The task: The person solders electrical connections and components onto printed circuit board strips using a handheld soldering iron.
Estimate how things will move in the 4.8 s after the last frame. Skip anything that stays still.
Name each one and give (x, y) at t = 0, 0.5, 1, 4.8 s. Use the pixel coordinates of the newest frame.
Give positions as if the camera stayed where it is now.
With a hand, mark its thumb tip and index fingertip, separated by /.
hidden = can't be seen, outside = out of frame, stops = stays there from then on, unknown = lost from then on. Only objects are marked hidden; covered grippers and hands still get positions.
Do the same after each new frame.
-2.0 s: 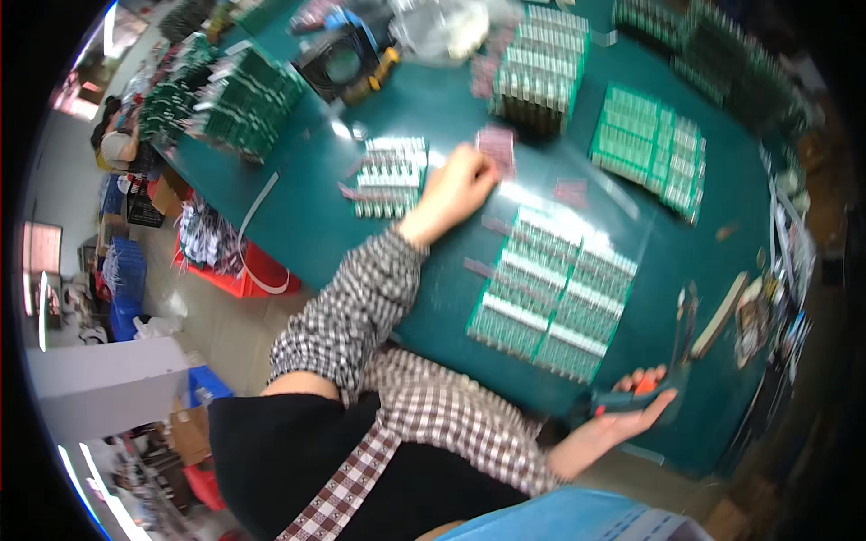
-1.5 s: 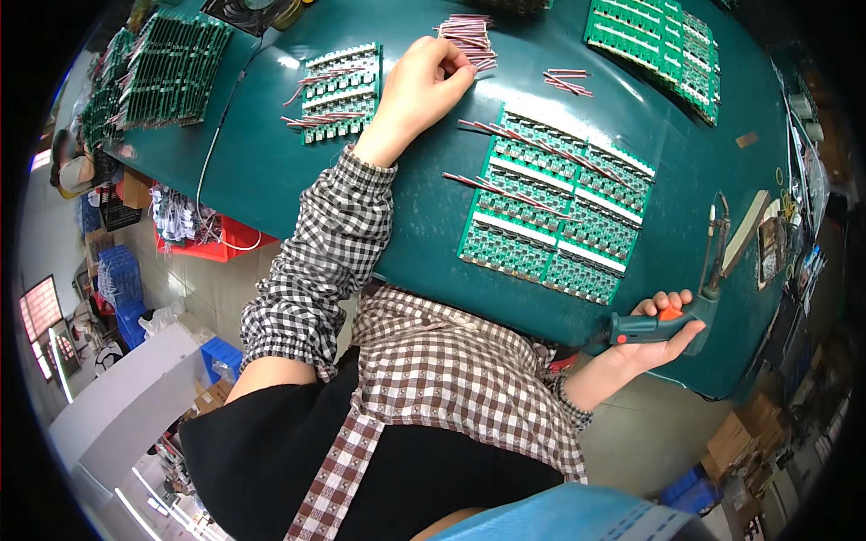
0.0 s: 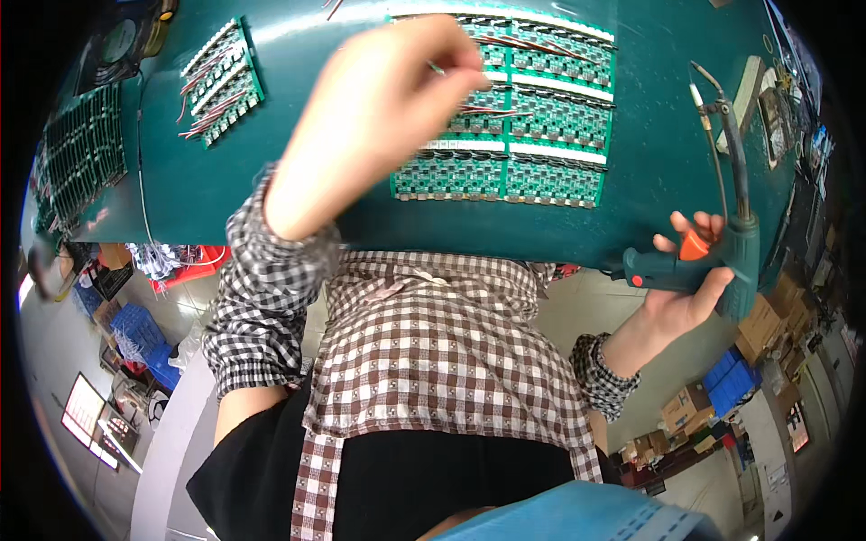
teal soldering gun with orange trigger: (737, 241) (707, 269) (695, 264) (668, 251)
left hand: (459, 69)/(449, 59) (537, 110)/(531, 105) (534, 114)/(534, 109) (532, 116)/(530, 111)
right hand: (728, 277)/(711, 217) (692, 301)/(691, 254) (682, 298)/(677, 253) (651, 286)/(651, 254)

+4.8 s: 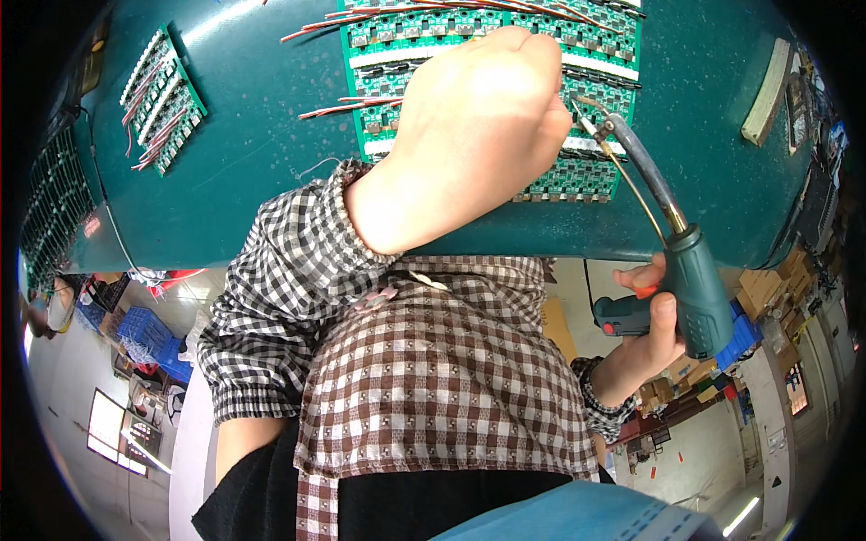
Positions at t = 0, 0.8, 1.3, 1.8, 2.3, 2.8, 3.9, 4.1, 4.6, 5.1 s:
teal soldering gun with orange trigger: (687, 254) (687, 253) (684, 252) (683, 251) (688, 256) (686, 254) (682, 250) (680, 249) (696, 254) (733, 215)
right hand: (667, 297)/(667, 251) (665, 295)/(664, 251) (662, 294)/(662, 250) (659, 293)/(659, 251) (665, 298)/(664, 252) (668, 295)/(666, 250) (655, 293)/(660, 250) (663, 291)/(659, 249) (670, 294)/(667, 250) (734, 245)/(704, 195)

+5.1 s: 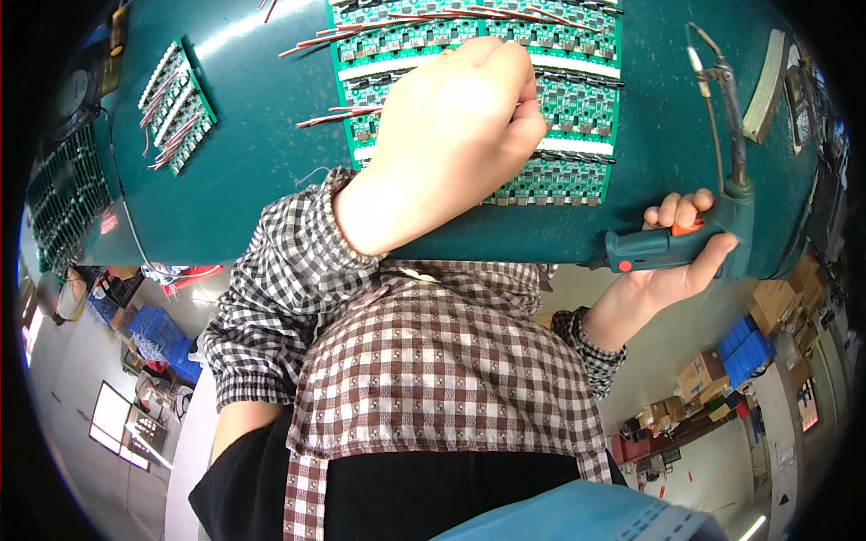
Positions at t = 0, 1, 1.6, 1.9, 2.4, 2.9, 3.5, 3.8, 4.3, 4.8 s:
teal soldering gun with orange trigger: (732, 214) (726, 199) (721, 190) (718, 194) (716, 248) (718, 247) (715, 248) (710, 252) (700, 247) (688, 244)
short red, white and black wire: hidden (303, 7) (376, 28) (423, 48) (512, 101) (479, 68) (509, 90) hidden hidden hidden
left hand: (513, 99)/(512, 93) (295, 11)/(278, 13) (522, 100)/(516, 85) (507, 93)/(498, 83) (521, 93)/(519, 87) (506, 67)/(502, 60) (531, 85)/(528, 79) (528, 93)/(526, 88) stops
right hand: (734, 246)/(701, 194) (724, 230)/(692, 182) (719, 233)/(685, 181) (720, 243)/(684, 190) (713, 290)/(686, 241) (714, 294)/(686, 242) (713, 290)/(682, 242) (707, 295)/(680, 247) (689, 292)/(668, 246) (673, 287)/(662, 242)

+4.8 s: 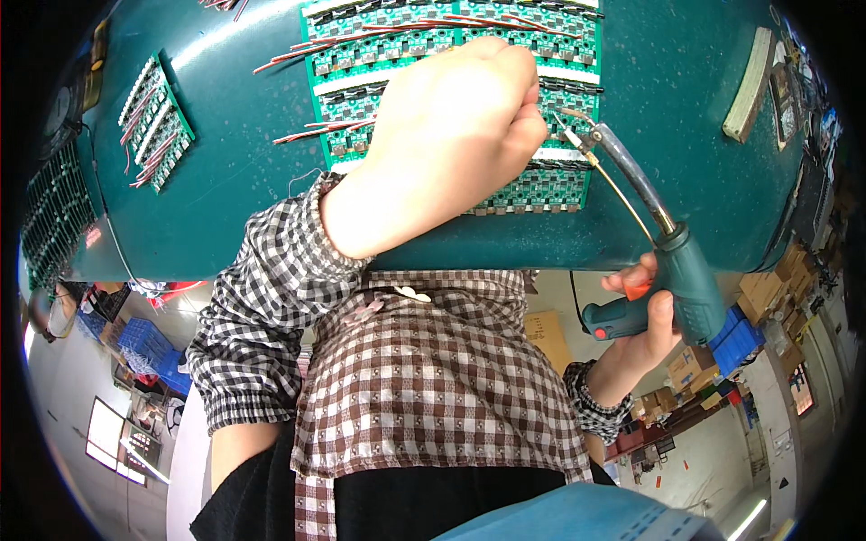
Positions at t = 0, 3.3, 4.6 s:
right hand: (665, 297)/(653, 250) (647, 300)/(653, 255) (653, 299)/(653, 255)

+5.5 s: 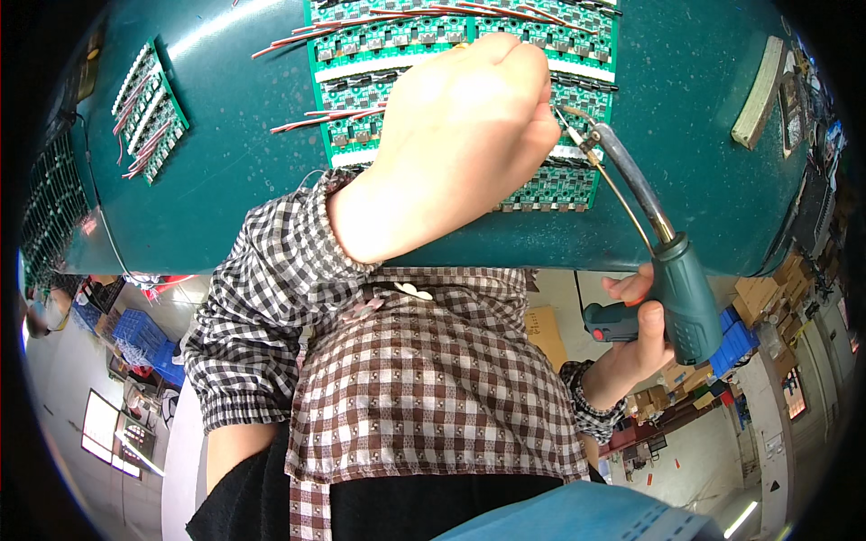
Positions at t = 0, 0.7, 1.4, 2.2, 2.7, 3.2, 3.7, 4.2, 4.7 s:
teal soldering gun with orange trigger: (678, 262) (680, 264) (677, 269) (674, 264) (672, 263) (676, 266) (682, 264) (808, 265) (729, 280)
short red, white and black wire: hidden hidden hidden hidden hidden hidden hidden (504, 125) (524, 107)
right hand: (654, 305)/(652, 259) (656, 305)/(656, 259) (654, 312)/(657, 260) (648, 309)/(653, 257) (646, 306)/(655, 256) (648, 309)/(658, 256) (660, 309)/(662, 258) (799, 277)/(796, 262) (724, 313)/(710, 265)

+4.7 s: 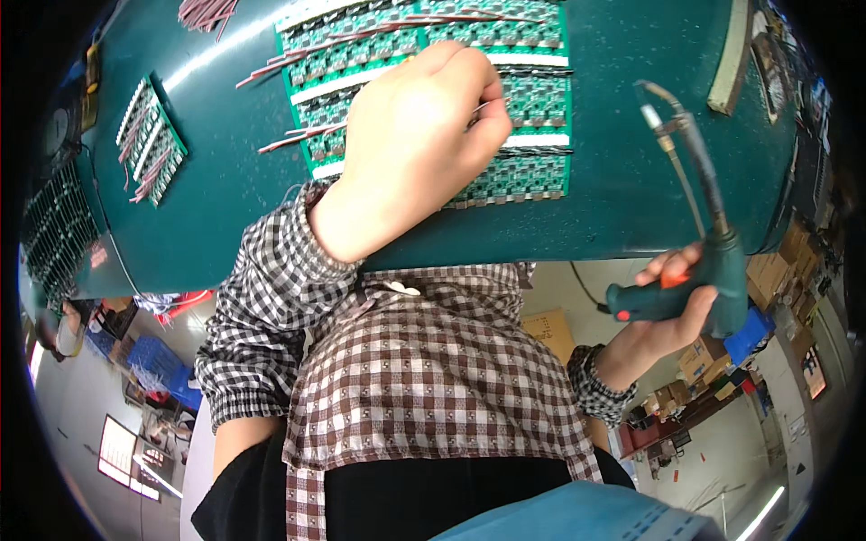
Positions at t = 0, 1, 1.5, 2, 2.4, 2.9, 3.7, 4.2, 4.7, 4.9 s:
teal soldering gun with orange trigger: (721, 257) (649, 253) (649, 253) (653, 255) (671, 255) (681, 239) (693, 214) (695, 212) (702, 213) (719, 191)
short red, white and black wire: (479, 108) hidden hidden hidden hidden (483, 115) (468, 118) (476, 119) (480, 116) (456, 106)
right hand: (718, 292)/(700, 244) (623, 296)/(629, 245) (623, 296)/(630, 248) (627, 300)/(628, 256) (645, 296)/(640, 258) (673, 278)/(648, 236) (699, 259)/(659, 213) (701, 256)/(664, 211) (707, 255)/(670, 210) (727, 231)/(688, 173)

